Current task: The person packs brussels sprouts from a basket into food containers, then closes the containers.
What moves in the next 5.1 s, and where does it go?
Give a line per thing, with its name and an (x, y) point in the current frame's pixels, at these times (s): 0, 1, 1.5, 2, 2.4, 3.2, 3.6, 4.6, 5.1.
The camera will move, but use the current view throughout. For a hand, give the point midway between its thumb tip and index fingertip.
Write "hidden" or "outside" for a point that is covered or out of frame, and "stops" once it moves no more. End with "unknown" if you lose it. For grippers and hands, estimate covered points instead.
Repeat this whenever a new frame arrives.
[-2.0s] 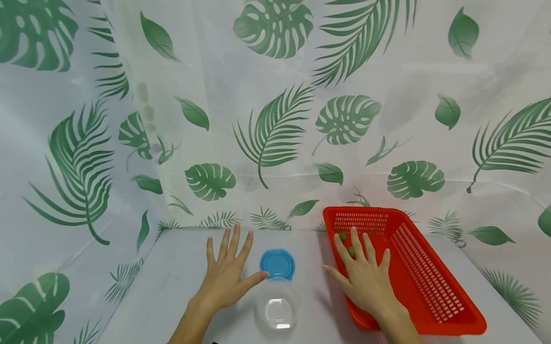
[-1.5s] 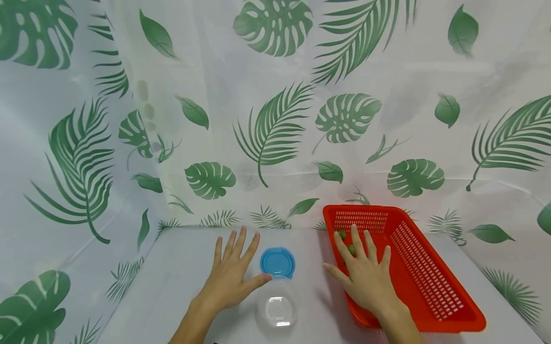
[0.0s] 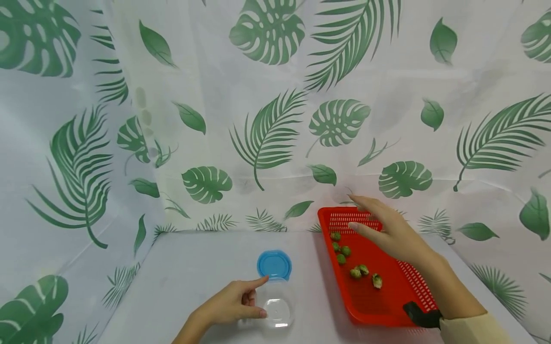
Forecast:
right hand: (359, 210) (360, 216) (354, 228) (354, 238) (355, 246) (354, 250) (358, 253) stops

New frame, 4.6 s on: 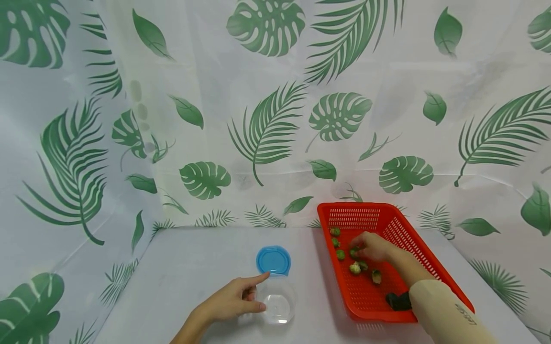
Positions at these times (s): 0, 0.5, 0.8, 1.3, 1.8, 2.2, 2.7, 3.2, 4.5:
green brussels sprout: (354, 252) (355, 252) (355, 247) (350, 236) (349, 226) (348, 219) (342, 212) (336, 219) (298, 259)
right hand: (360, 252) (359, 252) (360, 249) (354, 239) (352, 227) (353, 219) (348, 213) (342, 219) (303, 259)

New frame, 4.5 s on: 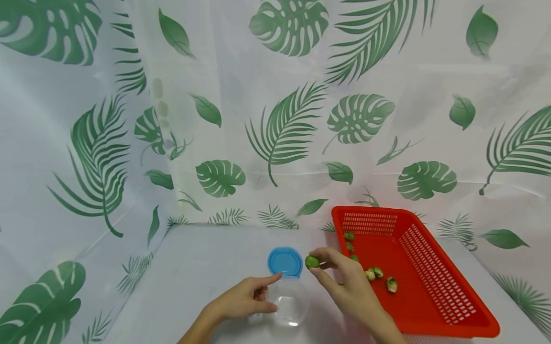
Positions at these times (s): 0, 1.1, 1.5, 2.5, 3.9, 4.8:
green brussels sprout: (313, 262) (294, 281) (290, 285) (285, 291) (282, 299) (283, 303)
right hand: (318, 262) (299, 282) (296, 286) (291, 293) (290, 299) (292, 302)

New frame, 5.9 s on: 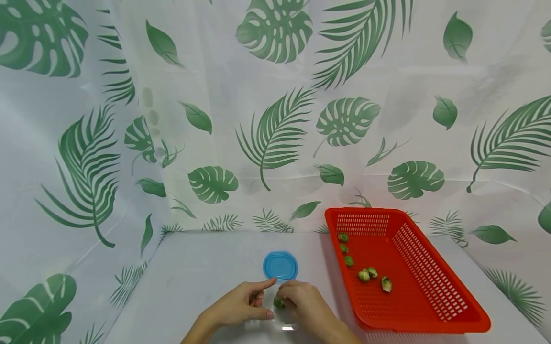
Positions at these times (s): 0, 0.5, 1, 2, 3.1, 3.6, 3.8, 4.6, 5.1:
right hand: (288, 299) (289, 292) (294, 285) (326, 258) (350, 225) (361, 219) (365, 219) (362, 220) (358, 225)

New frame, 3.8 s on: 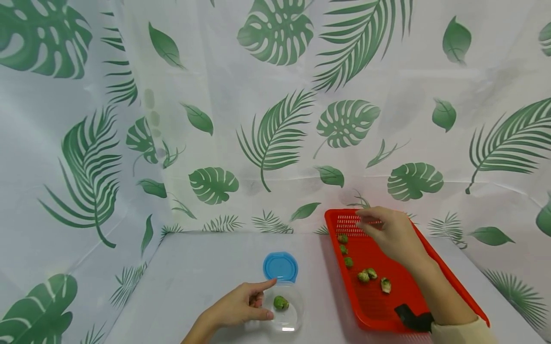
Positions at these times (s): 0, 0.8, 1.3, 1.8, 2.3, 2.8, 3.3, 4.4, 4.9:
right hand: (365, 220) (362, 221) (358, 226) (355, 232) (355, 238) (353, 242) (351, 245) stops

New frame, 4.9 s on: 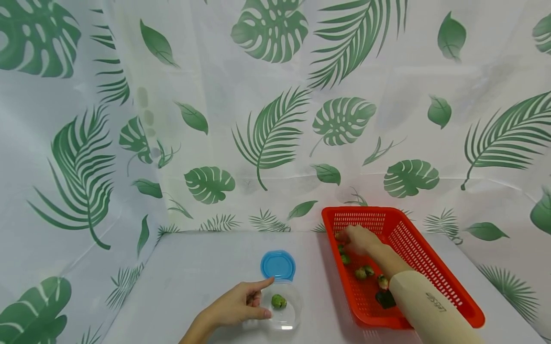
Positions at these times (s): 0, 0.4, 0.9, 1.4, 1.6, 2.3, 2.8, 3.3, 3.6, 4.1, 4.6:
green brussels sprout: (341, 247) (342, 248) (342, 247) (343, 246) (345, 244) (348, 237) (349, 231) (345, 228) (345, 224) (340, 218) (333, 218)
right hand: (348, 245) (349, 248) (349, 247) (349, 250) (349, 250) (351, 242) (352, 233) (350, 228) (349, 224) (344, 221) (338, 220)

